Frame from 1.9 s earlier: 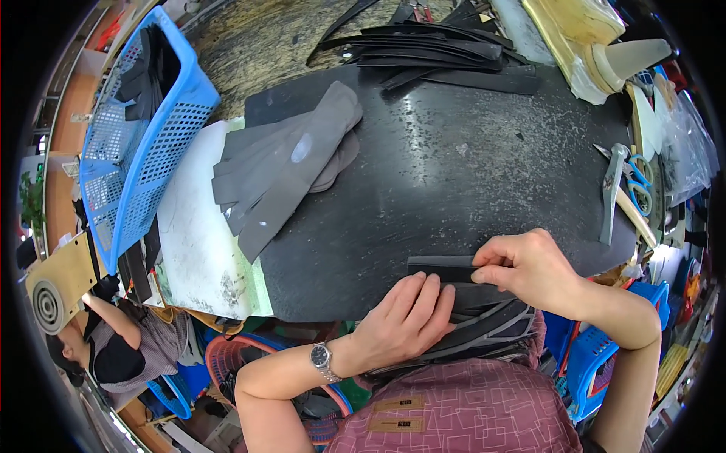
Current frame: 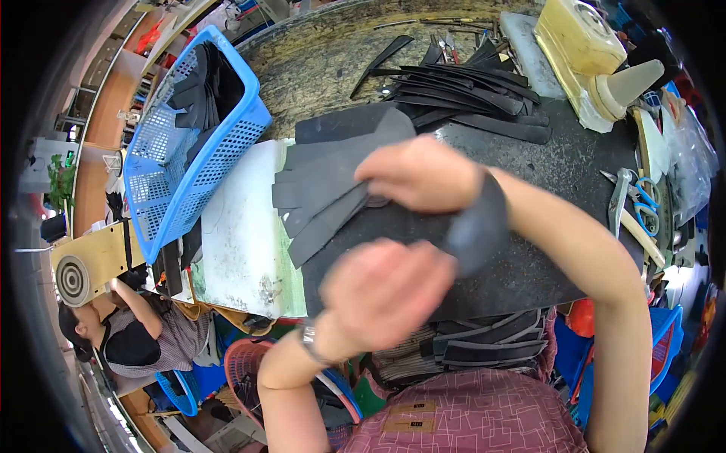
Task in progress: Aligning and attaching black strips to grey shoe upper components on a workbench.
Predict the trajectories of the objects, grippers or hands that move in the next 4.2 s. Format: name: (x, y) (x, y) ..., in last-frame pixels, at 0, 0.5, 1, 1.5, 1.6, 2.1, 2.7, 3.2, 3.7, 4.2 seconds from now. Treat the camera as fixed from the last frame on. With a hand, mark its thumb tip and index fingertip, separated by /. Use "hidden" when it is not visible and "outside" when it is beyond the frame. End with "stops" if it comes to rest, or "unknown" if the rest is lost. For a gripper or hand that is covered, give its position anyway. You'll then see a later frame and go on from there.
grey shoe upper piece with pale spot: (476, 232) (493, 275) (488, 284) (489, 290) (477, 284) (471, 281) (508, 278) (516, 320) (485, 358) hidden
black strip: hidden hidden (518, 193) (506, 251) (483, 296) (465, 291) (506, 285) (516, 317) (486, 362) hidden
grey shoe upper piece: hidden (357, 165) (357, 165) (357, 165) (357, 165) (357, 165) (357, 165) (357, 165) (351, 161) (487, 288)
black strip: hidden hidden (483, 203) (498, 203) (498, 203) (498, 203) (498, 203) (503, 203) (453, 204) (351, 165)
black strip: hidden hidden (510, 163) (527, 185) stops
left hand: (408, 253)/(417, 234) (469, 321)/(480, 298) (461, 334)/(465, 304) (452, 333)/(454, 312) (451, 333)/(454, 312) (455, 335)/(459, 313) (458, 336)/(493, 286) (457, 351)/(470, 335) (340, 187)/(340, 170) (460, 312)/(475, 290)
right hand: (389, 181)/(374, 168) (499, 79)/(493, 63) (519, 182)/(519, 155) (519, 250)/(510, 236) (493, 294)/(490, 284) (475, 291)/(480, 286) (513, 286)/(536, 267) (532, 204)/(539, 192) (475, 210)/(476, 203) (386, 177)/(372, 162)

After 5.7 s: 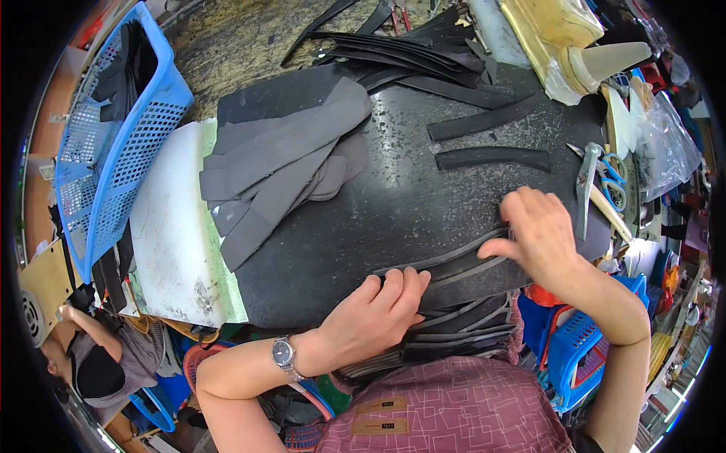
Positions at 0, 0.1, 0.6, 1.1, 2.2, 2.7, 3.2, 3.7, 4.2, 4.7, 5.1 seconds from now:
grey shoe upper piece: (293, 142) (293, 142) (293, 142) (293, 142) (483, 201) (449, 257) (446, 252) (474, 249) (479, 310) (444, 320) (444, 320)
black strip: (493, 156) (493, 156) (484, 147) (302, 179) (331, 169) (454, 278) (446, 264) (475, 259) (483, 304) hidden hidden
grey shoe upper piece: hidden hidden hidden hidden hidden (301, 167) (301, 167) (301, 167) (301, 167) (318, 130) (317, 119)
black strip: (482, 121) (482, 121) (482, 121) (482, 121) (482, 121) (482, 121) (482, 121) (482, 121) (474, 117) (379, 166) (367, 141)
left hand: (413, 313)/(423, 271) (409, 308)/(423, 269) (417, 333)/(432, 314) (417, 310)/(439, 292) (392, 267)/(416, 233) (426, 322)/(416, 293) (429, 328)/(431, 285) (429, 316)/(456, 258) (424, 339)/(452, 319) (323, 148)/(313, 130) (315, 136)/(307, 135)
right hand: (483, 253)/(510, 217) (497, 234)/(523, 201) (498, 165)/(510, 148) (336, 176)/(316, 165) (356, 165)/(329, 150) (473, 276)/(473, 270) (464, 262)/(471, 254) (491, 261)/(517, 237) (468, 122)/(481, 108) (392, 163)/(392, 154) (371, 142)/(373, 132)

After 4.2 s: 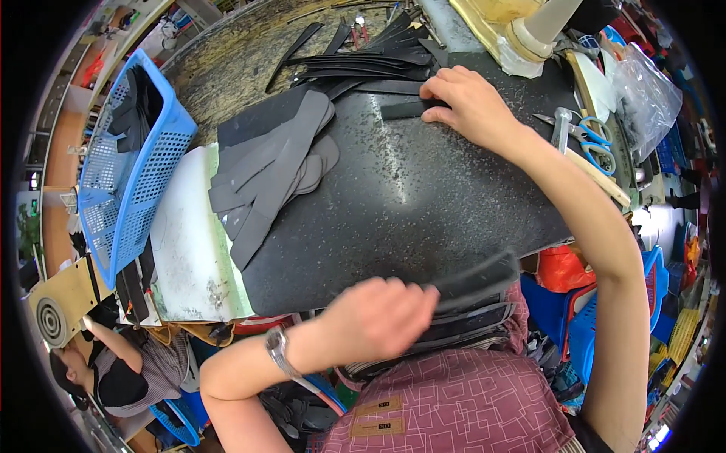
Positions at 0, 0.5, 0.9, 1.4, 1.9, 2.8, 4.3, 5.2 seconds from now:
grey shoe upper piece: (465, 291) (431, 304) (431, 304) hidden hidden hidden hidden hidden
grey shoe upper piece: (284, 176) (295, 145) (294, 136) (427, 227) (406, 237) (447, 222) hidden hidden
black strip: (429, 109) (345, 164) (337, 147) (370, 123) (408, 248) (450, 232) hidden hidden
grey shoe upper piece: hidden hidden hidden (283, 141) (283, 141) (283, 141) (213, 116) (441, 251)
left hand: (410, 322)/(433, 299) (299, 158)/(290, 145) (293, 150)/(287, 150) (420, 262)/(422, 242) (401, 297)/(395, 277) (419, 295)/(434, 234) (171, 207)/(170, 182) (412, 303)/(405, 277)
right hand: (427, 115)/(437, 99) (357, 161)/(354, 153) (340, 147)/(339, 139) (382, 134)/(387, 129) (409, 242)/(417, 243) (468, 228)/(491, 201) (308, 195)/(299, 169) (453, 209)/(459, 200)

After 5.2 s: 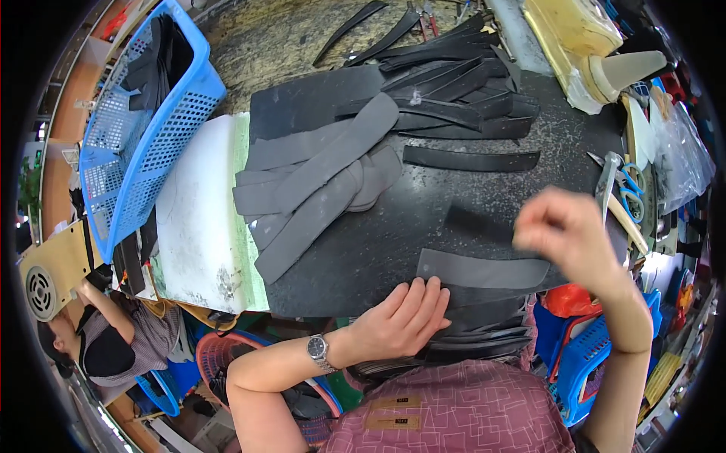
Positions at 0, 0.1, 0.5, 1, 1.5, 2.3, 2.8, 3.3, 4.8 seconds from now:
grey shoe upper piece: (483, 272) (473, 261) (466, 260) (484, 263) (504, 317) (471, 332) hidden hidden hidden
black strip: (499, 231) (475, 277) (466, 274) (482, 275) (503, 310) hidden hidden hidden hidden
grey shoe upper piece: (338, 151) (338, 151) (338, 151) (338, 151) (338, 151) (302, 105) (435, 254) (442, 250) (495, 326)
black strip: (471, 161) (471, 161) (471, 161) (471, 161) (465, 158) (311, 174) (475, 258) (450, 263) (495, 320)
left hand: (443, 317)/(442, 291) (444, 318)/(443, 292) (440, 315)/(444, 291) (435, 313)/(455, 269) (443, 350)/(459, 338) (283, 136)/(289, 118) (440, 305)/(451, 273) (432, 312)/(434, 289) (440, 358)/(464, 341)
right hand: (513, 237)/(519, 228) (494, 274)/(498, 267) (481, 276)/(487, 270) (514, 280)/(538, 251) (479, 170)/(488, 151) (343, 179)/(341, 168) (486, 253)/(488, 247) (461, 260)/(462, 257) (423, 106)/(434, 90)

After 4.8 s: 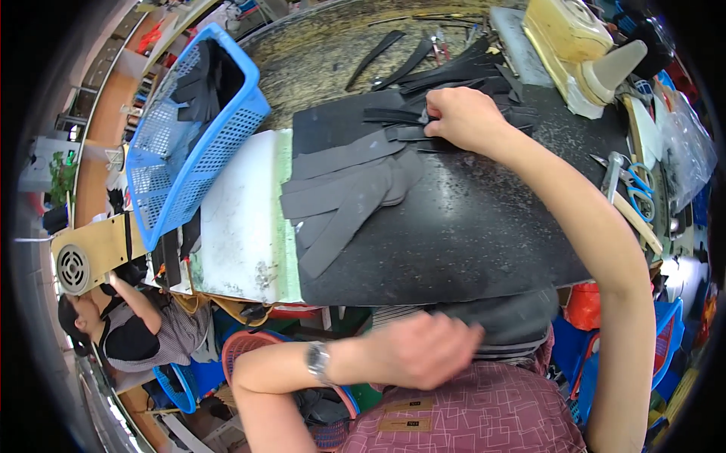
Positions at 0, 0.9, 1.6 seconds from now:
grey shoe upper piece: (349, 217) (457, 251) (461, 252)
black strip: (422, 117) (432, 116) (466, 264)
left hand: (449, 349)/(470, 331) (459, 277)/(474, 249) (443, 307)/(440, 281)
right hand: (430, 125)/(439, 110) (455, 147)/(446, 134) (480, 261)/(485, 259)

